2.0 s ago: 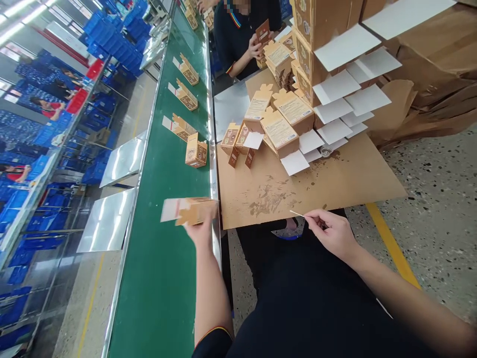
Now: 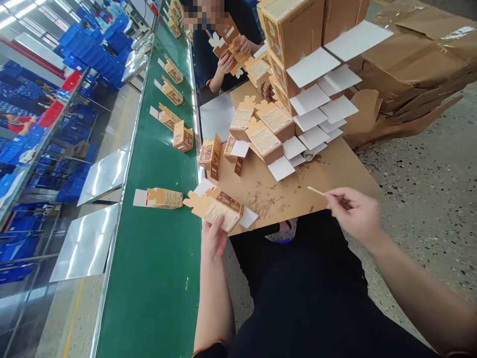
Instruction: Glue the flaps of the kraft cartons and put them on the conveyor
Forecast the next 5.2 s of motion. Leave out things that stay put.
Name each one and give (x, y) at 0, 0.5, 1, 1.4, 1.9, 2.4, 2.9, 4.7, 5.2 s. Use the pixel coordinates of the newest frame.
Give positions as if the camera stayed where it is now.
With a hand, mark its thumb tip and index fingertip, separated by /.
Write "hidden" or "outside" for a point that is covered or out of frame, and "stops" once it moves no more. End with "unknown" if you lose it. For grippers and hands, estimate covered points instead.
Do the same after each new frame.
thin glue applicator stick: (317, 192) (263, 213) (294, 214) (291, 212) (305, 197) (331, 173) (314, 157) (291, 214) (308, 193)
small kraft carton: (220, 207) (232, 198) (242, 204) (177, 228) (147, 157) stops
small kraft carton: (209, 154) (209, 154) (209, 154) (209, 154) (209, 154) (209, 182) (216, 202) (172, 236) (140, 200)
left hand: (221, 212)/(216, 199) (243, 203)/(230, 194) (259, 209)/(238, 203) (204, 217)/(176, 224) (197, 208)/(173, 210) (218, 208)/(218, 201) (205, 204)/(203, 202) (200, 225)/(176, 232) (170, 228)/(158, 232)
right hand: (323, 197)/(321, 200) (267, 214)/(269, 222) (301, 216)/(302, 224) (297, 215)/(299, 223) (311, 199)/(312, 205) (335, 177)/(338, 182) (319, 159)/(318, 164) (298, 216)/(300, 223) (316, 196)/(316, 200)

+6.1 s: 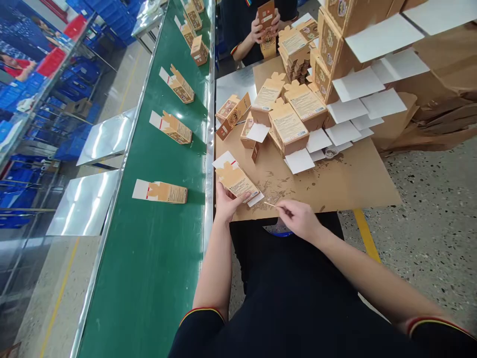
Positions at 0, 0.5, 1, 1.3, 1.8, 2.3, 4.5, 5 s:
thin glue applicator stick: (271, 205) (284, 207) (292, 213) (290, 209) (315, 200) (330, 155) (300, 207) (309, 202)
small kraft carton: (237, 180) (243, 188) (200, 202) (155, 226) (166, 128) stops
small kraft carton: (233, 113) (233, 113) (233, 113) (233, 113) (233, 113) (191, 139) (168, 205) (154, 196)
left hand: (249, 193)/(231, 177) (258, 200)/(243, 185) (226, 203)/(208, 197) (180, 223)/(148, 233) (193, 126)/(191, 129) (195, 148)/(192, 153) (197, 204)/(174, 203) (179, 178)/(168, 176)
right hand: (281, 206)/(279, 213) (292, 210)/(289, 217) (300, 216)/(299, 222) (299, 211)/(300, 218) (324, 203)/(321, 208) (336, 161)/(334, 167) (309, 212)/(307, 218) (316, 206)/(315, 212)

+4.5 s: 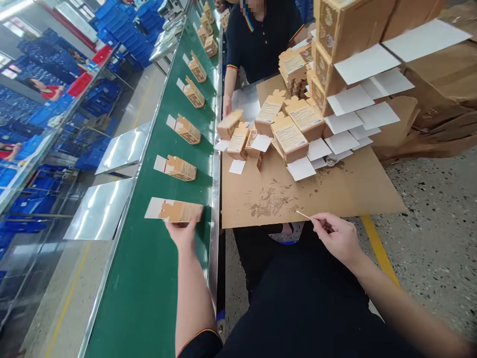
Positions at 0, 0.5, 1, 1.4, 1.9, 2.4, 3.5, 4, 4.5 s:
thin glue applicator stick: (303, 214) (311, 209) (340, 202) (336, 162) (307, 198) (286, 211) (297, 211) (359, 204) (369, 206)
small kraft carton: (177, 211) (186, 141) stops
small kraft carton: (230, 124) (230, 124) (227, 144) (220, 184) (245, 186) (250, 194) (176, 214) (169, 201) (173, 191)
left hand: (204, 211)/(182, 210) (188, 186)/(178, 184) (232, 150)/(227, 151) (220, 192)/(215, 182) (254, 197)/(245, 188) (264, 208)/(247, 194) (196, 213)/(172, 214) (174, 207)/(162, 210) (174, 184)/(165, 190)
right hand: (312, 219)/(310, 225) (319, 213)/(318, 219) (346, 209)/(342, 214) (344, 169)/(344, 175) (314, 200)/(310, 204) (294, 213)/(292, 220) (301, 212)/(303, 218) (362, 212)/(364, 215) (366, 213)/(373, 216)

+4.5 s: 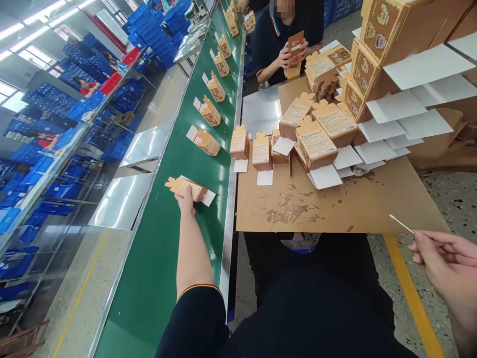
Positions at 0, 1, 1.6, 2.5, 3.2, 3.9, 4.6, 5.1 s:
thin glue applicator stick: (402, 224) (290, 220) (310, 228) (316, 230) (318, 219) (368, 220) (360, 168) (299, 213)
small kraft carton: (189, 189) (262, 192) (269, 204) (255, 202) (186, 205) (185, 188) (196, 188) (259, 189)
left hand: (191, 182)/(182, 187) (266, 197)/(250, 183) (283, 219)/(263, 196) (266, 216)/(252, 202) (208, 209)/(194, 203) (182, 185)/(183, 187) (194, 188)/(192, 174) (267, 196)/(252, 185)
right hand: (400, 232)/(406, 235) (295, 224)/(293, 231) (319, 234)/(316, 241) (328, 235)/(326, 242) (328, 224)/(327, 228) (372, 227)/(375, 231) (362, 171)/(373, 181) (311, 218)/(308, 223)

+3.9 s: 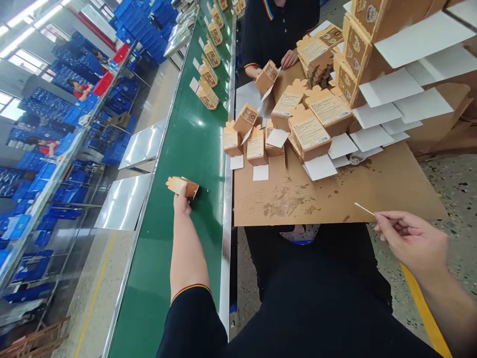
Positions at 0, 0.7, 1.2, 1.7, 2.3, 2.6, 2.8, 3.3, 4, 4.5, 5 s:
thin glue applicator stick: (364, 209) (357, 156) (296, 206) (287, 204) (317, 210) (312, 211) (307, 211) (318, 212) (340, 206) (375, 169) (356, 158)
small kraft carton: (183, 187) (200, 181) (259, 185) (262, 186) (272, 191) (273, 190) (271, 190) (183, 218) (202, 138) stops
small kraft carton: (233, 140) (233, 140) (233, 140) (233, 140) (233, 140) (233, 140) (233, 140) (233, 140) (233, 140) (233, 140) (244, 157)
left hand: (179, 184)/(181, 186) (190, 187)/(188, 172) (263, 191)/(248, 180) (266, 192)/(248, 180) (280, 202)/(259, 189) (278, 202)/(260, 190) (279, 201)/(262, 187) (203, 209)/(177, 207) (211, 146)/(211, 147) (216, 151)/(217, 155) unknown
right hand: (368, 216)/(372, 220) (359, 159)/(370, 169) (308, 210)/(304, 215) (293, 205)/(293, 212) (325, 215)/(323, 222) (323, 217)/(320, 223) (319, 217)/(316, 222) (328, 216)/(326, 220) (352, 213)/(349, 215) (383, 180)/(381, 183) (365, 161)/(371, 168)

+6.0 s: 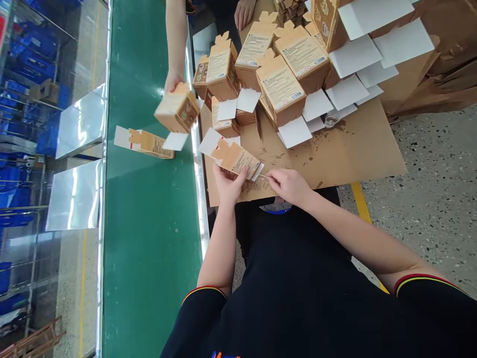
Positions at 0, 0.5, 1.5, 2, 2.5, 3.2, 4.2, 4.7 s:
thin glue applicator stick: (263, 176) (290, 178) (306, 169) (344, 138) (341, 122) (265, 182) (291, 192) (299, 182)
small kraft carton: (235, 157) (244, 159) (132, 189) stops
small kraft carton: hidden (206, 120) (206, 120) (210, 147) (206, 187) (230, 166) (226, 172) (152, 201)
left hand: (248, 167)/(227, 155) (257, 171)/(231, 159) (147, 199)/(124, 200) (209, 143)/(208, 148) (211, 194)/(206, 182) (243, 173)/(226, 161) (243, 180)/(219, 171) (161, 207)/(128, 222)
right hand: (268, 177)/(270, 184) (297, 182)/(295, 188) (313, 172)/(312, 178) (348, 142)/(348, 149) (345, 130)/(343, 139) (270, 185)/(270, 192) (301, 196)/(299, 203) (308, 186)/(306, 192)

